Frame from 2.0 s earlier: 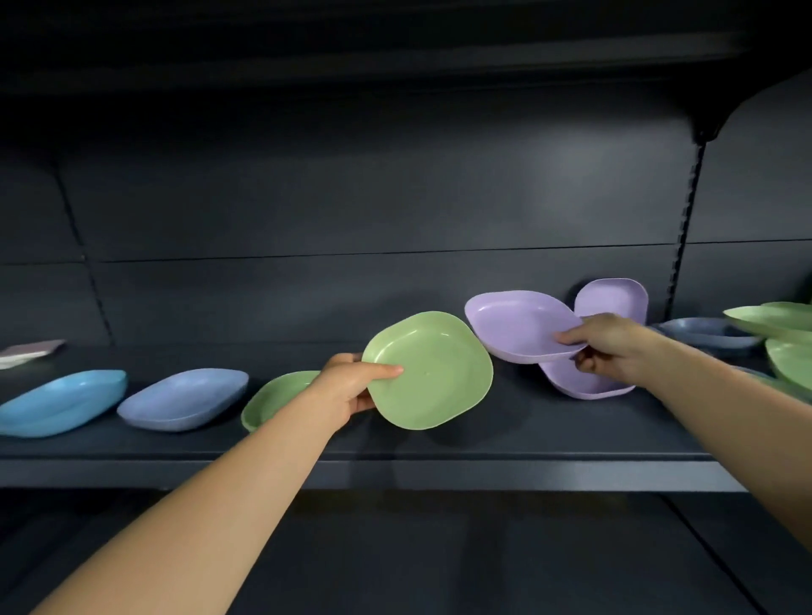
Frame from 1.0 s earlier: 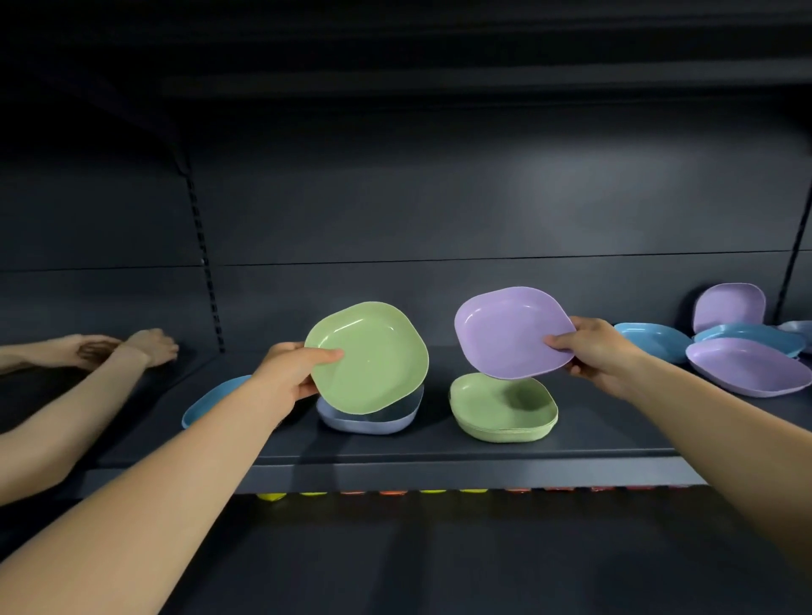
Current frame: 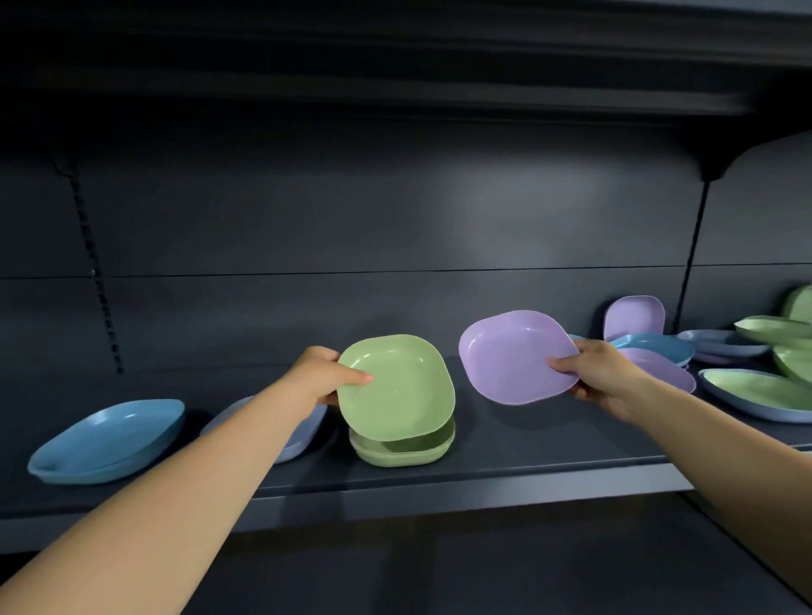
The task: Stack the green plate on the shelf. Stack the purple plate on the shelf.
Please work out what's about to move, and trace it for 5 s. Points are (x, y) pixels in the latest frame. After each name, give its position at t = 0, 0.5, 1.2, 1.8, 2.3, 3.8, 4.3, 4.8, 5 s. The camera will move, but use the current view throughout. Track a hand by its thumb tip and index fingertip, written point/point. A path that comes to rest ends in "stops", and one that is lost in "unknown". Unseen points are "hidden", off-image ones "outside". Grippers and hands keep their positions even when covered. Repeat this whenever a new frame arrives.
small green plate: (396, 387) (394, 415) (395, 425) stops
purple plate: (518, 358) (522, 415) (534, 419) stops
purple plate: (657, 370) (657, 370) (657, 370) (657, 370) (653, 374) (627, 378) stops
small green plate: (759, 388) (759, 388) (759, 388) (759, 388) (759, 388) (735, 406) (735, 404) (736, 403) (743, 401)
left hand: (372, 381)/(361, 373) (382, 409)/(366, 402) (448, 375)/(427, 352) (597, 370)/(570, 345) (634, 376)/(606, 382) (603, 384)/(586, 381) stops
right hand: (551, 363)/(541, 357) (560, 431)/(557, 429) (577, 404)/(606, 409) (708, 364)/(735, 354) (755, 387)/(753, 361) (738, 404)/(764, 390) (731, 385)/(752, 387) (758, 411)/(787, 404) (757, 401)/(794, 394)

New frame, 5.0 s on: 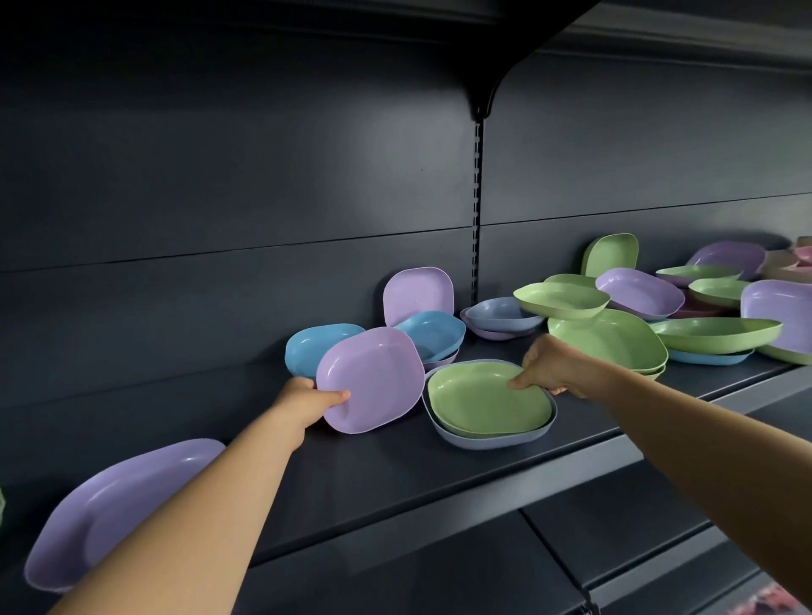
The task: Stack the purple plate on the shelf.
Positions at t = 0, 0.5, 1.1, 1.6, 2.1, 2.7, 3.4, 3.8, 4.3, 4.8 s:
purple plate: (370, 379) (368, 374) (131, 337) outside outside outside (150, 490) (146, 503) stops
small green plate: (488, 397) (500, 378) (324, 327) outside outside outside stops
left hand: (347, 392)/(336, 388) (337, 382)/(327, 377) (94, 352)/(88, 346) outside outside outside (89, 507)/(80, 477) (108, 500)/(82, 449) (324, 440)/(302, 391) (494, 385)/(433, 337)
right hand: (512, 389)/(539, 380) (519, 340)/(540, 353) (357, 300)/(378, 305) outside outside (14, 373)/(57, 416) (224, 471)/(240, 459) (214, 439)/(252, 403) (470, 433)/(473, 369) (643, 325)/(648, 301)

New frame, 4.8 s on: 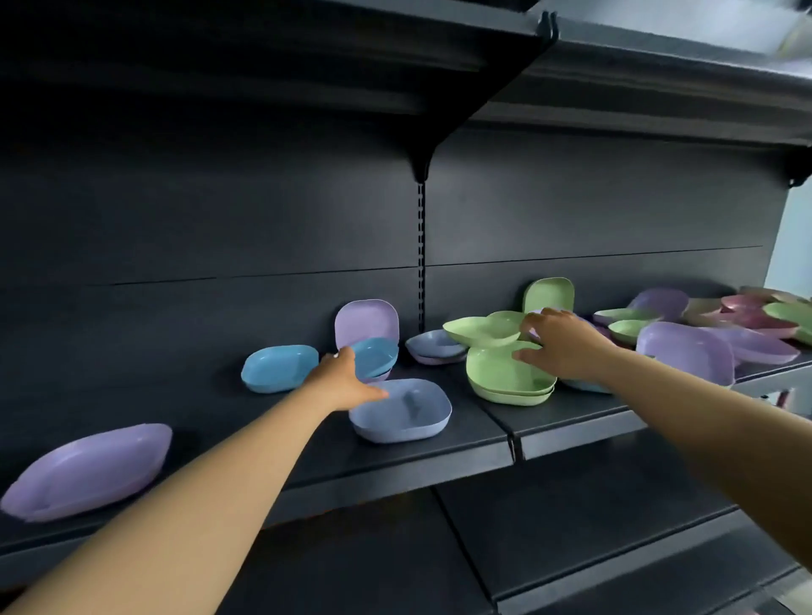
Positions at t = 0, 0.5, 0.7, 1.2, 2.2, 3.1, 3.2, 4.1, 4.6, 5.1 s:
periwinkle blue plate: (401, 410) (395, 412) (392, 413) (393, 407) (32, 399) outside outside outside outside outside
small green plate: (482, 331) (485, 331) (482, 332) (471, 331) (228, 336) (164, 322) (130, 326) outside outside outside
left hand: (388, 395)/(351, 355) (398, 424)/(351, 402) (396, 419)/(351, 401) (389, 414)/(351, 401) outside outside outside outside outside outside
right hand: (510, 351)/(524, 333) (491, 327)/(508, 304) (486, 337)/(499, 312) (479, 333)/(488, 329) (248, 325)/(263, 324) (187, 316)/(205, 312) (155, 320)/(171, 316) outside outside outside

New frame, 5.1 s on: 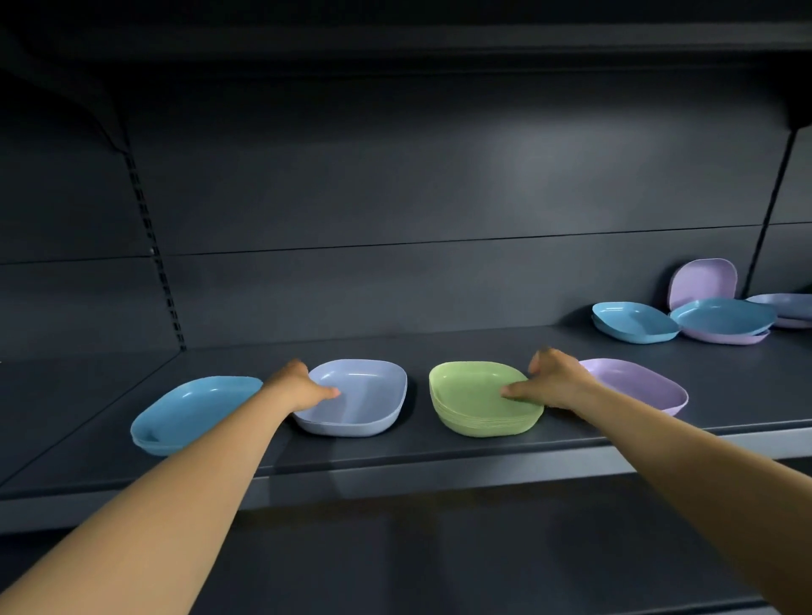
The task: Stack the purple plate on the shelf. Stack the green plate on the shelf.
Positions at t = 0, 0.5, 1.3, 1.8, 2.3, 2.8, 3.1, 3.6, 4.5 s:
periwinkle blue plate: (351, 394) (373, 400) stops
left hand: (336, 388)/(301, 373) (535, 327)/(490, 296) outside outside outside/(797, 307) outside outside outside (771, 342)/(731, 343)
right hand: (501, 391)/(536, 387) (662, 336)/(659, 303) outside outside outside outside outside outside outside

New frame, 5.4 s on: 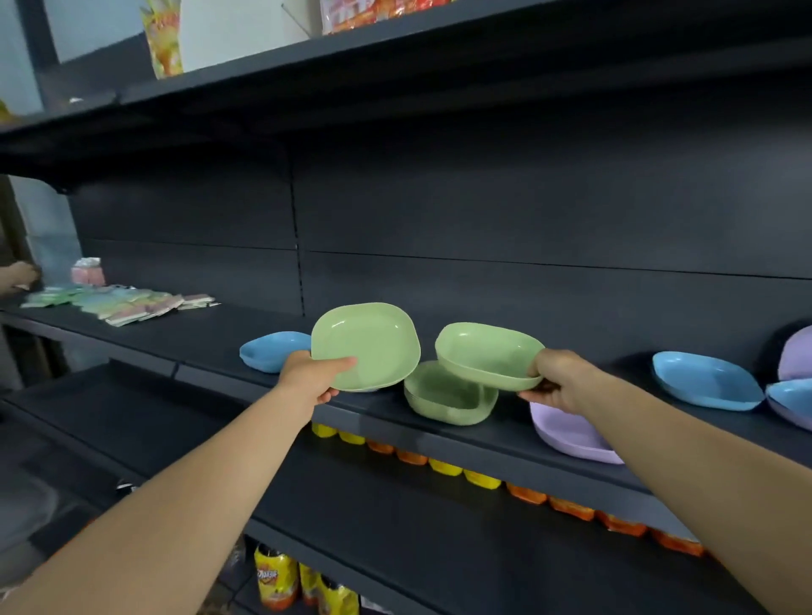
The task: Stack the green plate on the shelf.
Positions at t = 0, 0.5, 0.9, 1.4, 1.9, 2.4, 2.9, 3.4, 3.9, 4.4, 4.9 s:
large green plate: (490, 355) (455, 375) (454, 375) (457, 375) (457, 375) (457, 375) (457, 375) (454, 377) (508, 362) (724, 434) (749, 465)
small green plate: (365, 346) (366, 335) (372, 339) (407, 332) (698, 409) (797, 435) (600, 359) (418, 331) (418, 328) (456, 384) (463, 394)
left hand: (355, 358)/(341, 360) (359, 346)/(345, 349) (365, 348)/(349, 351) (397, 343)/(383, 346) (683, 415)/(654, 411) (785, 440)/(764, 438) (594, 367)/(571, 363) (402, 335)/(392, 334) (400, 334)/(388, 335) (434, 383)/(416, 375) (496, 375)/(456, 349)
right hand: (535, 375)/(524, 364) (501, 388)/(495, 390) (486, 395)/(494, 391) (486, 364)/(520, 351) (728, 403)/(727, 390) outside (631, 358)/(625, 346) (482, 370)/(510, 371) (546, 361)/(554, 362) (760, 440)/(782, 449) (773, 449)/outside

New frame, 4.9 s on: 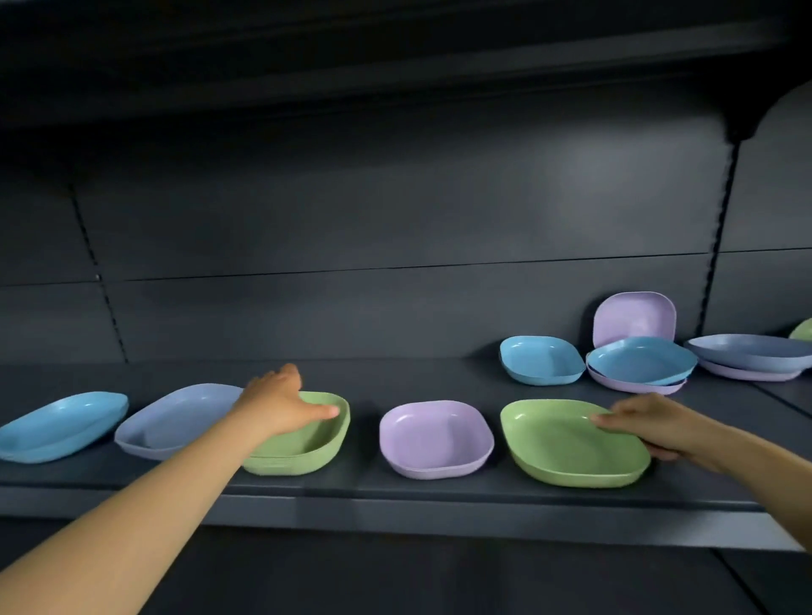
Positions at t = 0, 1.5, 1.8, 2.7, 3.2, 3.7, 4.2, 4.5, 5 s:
large green plate: (574, 441) (557, 442) (557, 442) (557, 442) (557, 442) hidden hidden hidden hidden
sky blue plate: (542, 359) (549, 366) (533, 349) (358, 348) (127, 366) (13, 368) outside outside outside
sky blue plate: (641, 360) (649, 358) (664, 317) (474, 326) (286, 347) (206, 346) (181, 337) (149, 377) (110, 419)
left hand: (338, 405)/(295, 381) (526, 371)/(514, 364) (509, 342)/(500, 343) (337, 353)/(326, 351) (105, 367)/(98, 363) outside outside outside outside
right hand: (589, 421)/(631, 429) (708, 352)/(710, 357) (702, 337)/(699, 337) (483, 341)/(491, 352) (248, 358)/(258, 355) (158, 355)/(160, 344) (128, 352)/(135, 349) (95, 394)/(100, 391) (44, 428)/(58, 438)

